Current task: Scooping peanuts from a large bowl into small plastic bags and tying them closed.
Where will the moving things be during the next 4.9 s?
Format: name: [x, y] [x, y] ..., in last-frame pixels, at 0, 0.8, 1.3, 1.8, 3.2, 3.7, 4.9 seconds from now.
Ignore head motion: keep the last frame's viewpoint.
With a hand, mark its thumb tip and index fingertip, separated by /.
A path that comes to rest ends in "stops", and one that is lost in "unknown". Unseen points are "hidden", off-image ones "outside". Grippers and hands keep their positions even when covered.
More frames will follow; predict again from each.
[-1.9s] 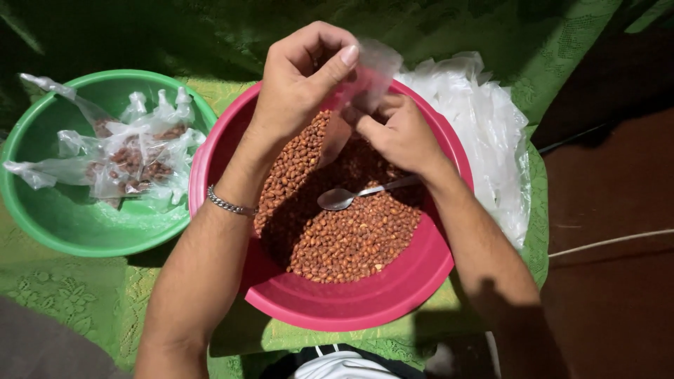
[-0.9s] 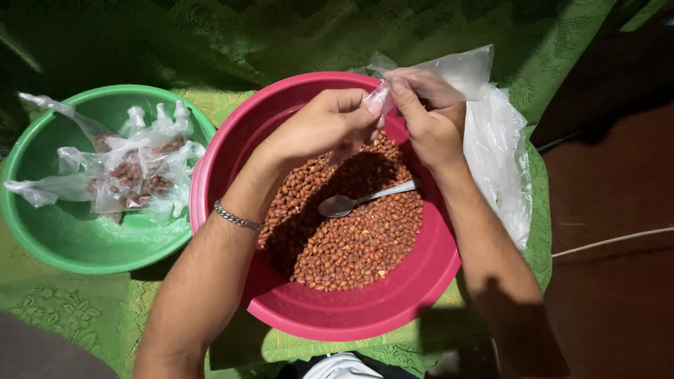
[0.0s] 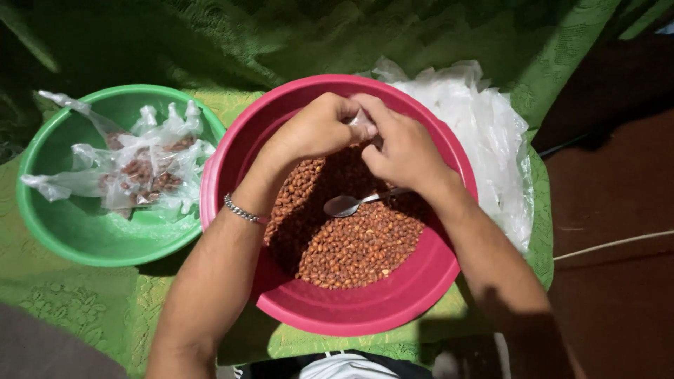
small plastic bag of peanuts: [361, 128] [374, 122] [372, 159] [365, 159] [360, 121] [382, 119] [293, 90]
left hand: [376, 133]/[365, 139] [389, 121]/[396, 83] [379, 147]/[389, 142] [365, 148]/[360, 150] [371, 120]/[373, 119] [373, 94]/[394, 92] [286, 84]/[283, 72]
right hand: [368, 149]/[351, 98] [382, 102]/[379, 105] [381, 126]/[385, 135] [368, 131]/[369, 140] [364, 119]/[366, 112] [391, 105]/[394, 115] [366, 109]/[365, 102]

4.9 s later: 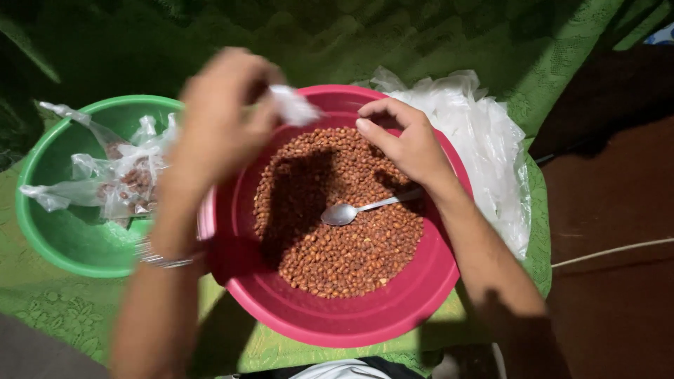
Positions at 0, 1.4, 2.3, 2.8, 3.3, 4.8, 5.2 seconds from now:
small plastic bag of peanuts: [286, 105] [147, 130] stops
empty narrow plastic bag: hidden hidden [522, 145] [514, 118] [336, 115] [318, 171] [309, 160]
left hand: [281, 100]/[277, 87] [355, 121]/[357, 109] [356, 125]/[359, 117] [373, 122]/[367, 136] [338, 69]/[338, 70] [355, 146]/[354, 137] [339, 128]/[337, 126]
right hand: [360, 123]/[359, 115] [487, 84]/[487, 81] [538, 118]/[539, 114] [533, 68]/[540, 67] [344, 129]/[342, 114] [368, 125]/[364, 105] [373, 187]/[374, 187]

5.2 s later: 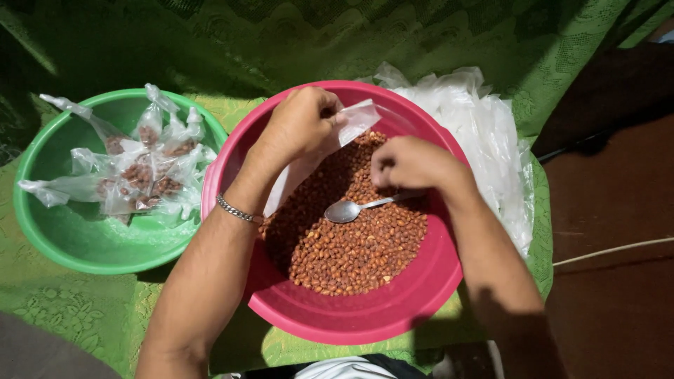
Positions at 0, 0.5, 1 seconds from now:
metal spoon: [364, 205] [351, 182] [356, 167]
left hand: [344, 124]/[343, 122] [340, 113]/[337, 110] [338, 110]/[329, 109]
right hand: [378, 184]/[379, 184] [366, 183]/[366, 180] [361, 171]/[361, 165]

